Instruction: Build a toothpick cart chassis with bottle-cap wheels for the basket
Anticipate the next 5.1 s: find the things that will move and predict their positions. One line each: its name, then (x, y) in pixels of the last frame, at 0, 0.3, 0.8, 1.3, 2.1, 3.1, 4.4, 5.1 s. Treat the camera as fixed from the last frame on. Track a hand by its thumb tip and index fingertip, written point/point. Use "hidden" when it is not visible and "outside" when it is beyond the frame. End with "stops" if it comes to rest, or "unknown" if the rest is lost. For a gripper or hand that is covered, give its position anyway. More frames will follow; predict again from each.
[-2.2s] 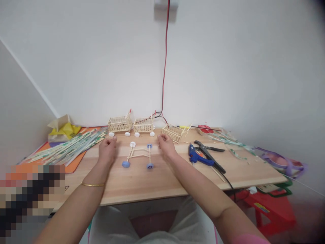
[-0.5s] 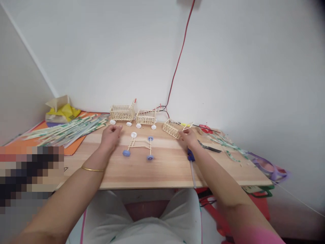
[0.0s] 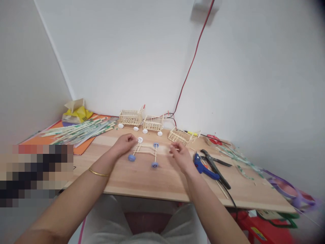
short wooden stick: (170, 147) (161, 149) (160, 150) (160, 148) (159, 149) hidden hidden hidden
left hand: (140, 141)/(135, 143) (140, 143)/(137, 144) (138, 139)/(133, 144) (140, 141)/(136, 143) (125, 125)/(129, 135) (127, 128)/(145, 127) (119, 120)/(131, 126) (140, 136)/(139, 134)
right hand: (171, 146)/(172, 146) (163, 148)/(162, 147) (161, 152)/(159, 149) (162, 151)/(160, 150) (162, 150)/(161, 150) (143, 147)/(141, 147) (178, 129)/(170, 130) (173, 130)/(168, 137)

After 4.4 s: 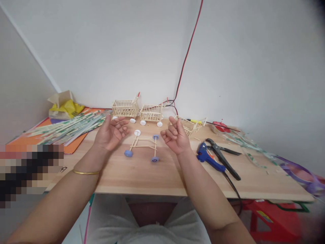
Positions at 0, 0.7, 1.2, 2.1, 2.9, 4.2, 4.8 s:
left hand: (107, 112)/(123, 119) (134, 129)/(133, 126) (134, 133)/(134, 133) (133, 134)/(134, 131) (135, 134)/(135, 128) (131, 144)/(136, 135) (133, 146)/(137, 137)
right hand: (178, 118)/(169, 120) (172, 120)/(167, 128) (159, 135)/(158, 139) (160, 137)/(160, 141) stops

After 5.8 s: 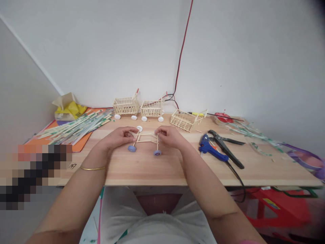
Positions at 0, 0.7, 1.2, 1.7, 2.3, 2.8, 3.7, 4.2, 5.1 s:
right hand: (160, 135)/(155, 135) (154, 136)/(153, 134) (155, 136)/(151, 134) (155, 137)/(151, 134) (154, 131)/(150, 131) (154, 137)/(151, 133) (156, 135)/(152, 132) (159, 140)/(156, 138) (159, 141)/(157, 141)

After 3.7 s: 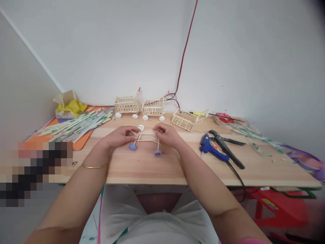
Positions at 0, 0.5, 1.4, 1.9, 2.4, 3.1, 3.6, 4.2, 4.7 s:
left hand: (139, 139)/(141, 133) (139, 140)/(141, 133) (139, 140)/(141, 134) (140, 139)/(141, 134) (146, 137)/(148, 133) (147, 136)/(149, 134) (147, 135)/(150, 135) stops
right hand: (158, 134)/(154, 131) (161, 139)/(157, 137) (160, 140)/(158, 140) (159, 140)/(158, 140) (157, 138)/(156, 138) (156, 137)/(155, 137) (154, 136)/(154, 135) (152, 137)/(155, 136) (153, 137)/(154, 139)

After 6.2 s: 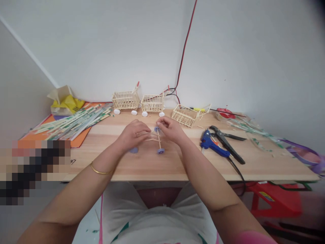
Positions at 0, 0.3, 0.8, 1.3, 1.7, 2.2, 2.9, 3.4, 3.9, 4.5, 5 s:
short wooden stick: (156, 125) (157, 126) (157, 126) (161, 126) hidden hidden hidden (154, 134) stops
left hand: (151, 135)/(151, 132) (154, 140)/(153, 139) (155, 140)/(154, 138) (155, 140)/(154, 133) (141, 134)/(141, 130) (142, 131)/(141, 128) stops
right hand: (157, 123)/(157, 125) (157, 124)/(158, 126) (158, 124)/(158, 127) (161, 126)/(163, 130) (161, 136)/(158, 134) (159, 137)/(159, 139) (159, 137)/(158, 137) (156, 134)/(156, 133) (156, 135)/(155, 135) (156, 135)/(155, 135) (154, 134)/(154, 132)

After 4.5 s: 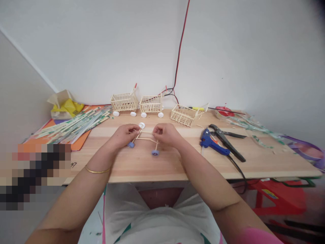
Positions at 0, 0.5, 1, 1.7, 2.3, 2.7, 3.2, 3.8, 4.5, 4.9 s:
toothpick chassis with blue and white wheels: (146, 136) (146, 136) (146, 136) (146, 137) (150, 138) (150, 138) (153, 135) (149, 134) stops
short wooden stick: (153, 134) (152, 134) (151, 133) (154, 129) (154, 128) (154, 128) (155, 126) hidden hidden (164, 118)
left hand: (142, 132)/(142, 131) (141, 132)/(141, 131) (141, 132)/(142, 131) (143, 131)/(145, 129) (149, 139)/(151, 141) (149, 138)/(150, 142) (147, 137)/(153, 132) (144, 139)/(143, 125) (141, 132)/(139, 132) (127, 118)/(124, 130)
right hand: (156, 135)/(155, 136) (153, 134)/(154, 133) (152, 133)/(153, 136) (155, 128)/(156, 132) (155, 127)/(156, 132) (155, 127)/(156, 132) (155, 126)/(156, 130) (159, 135)/(158, 135) (160, 133)/(158, 131) (164, 118)/(167, 123)

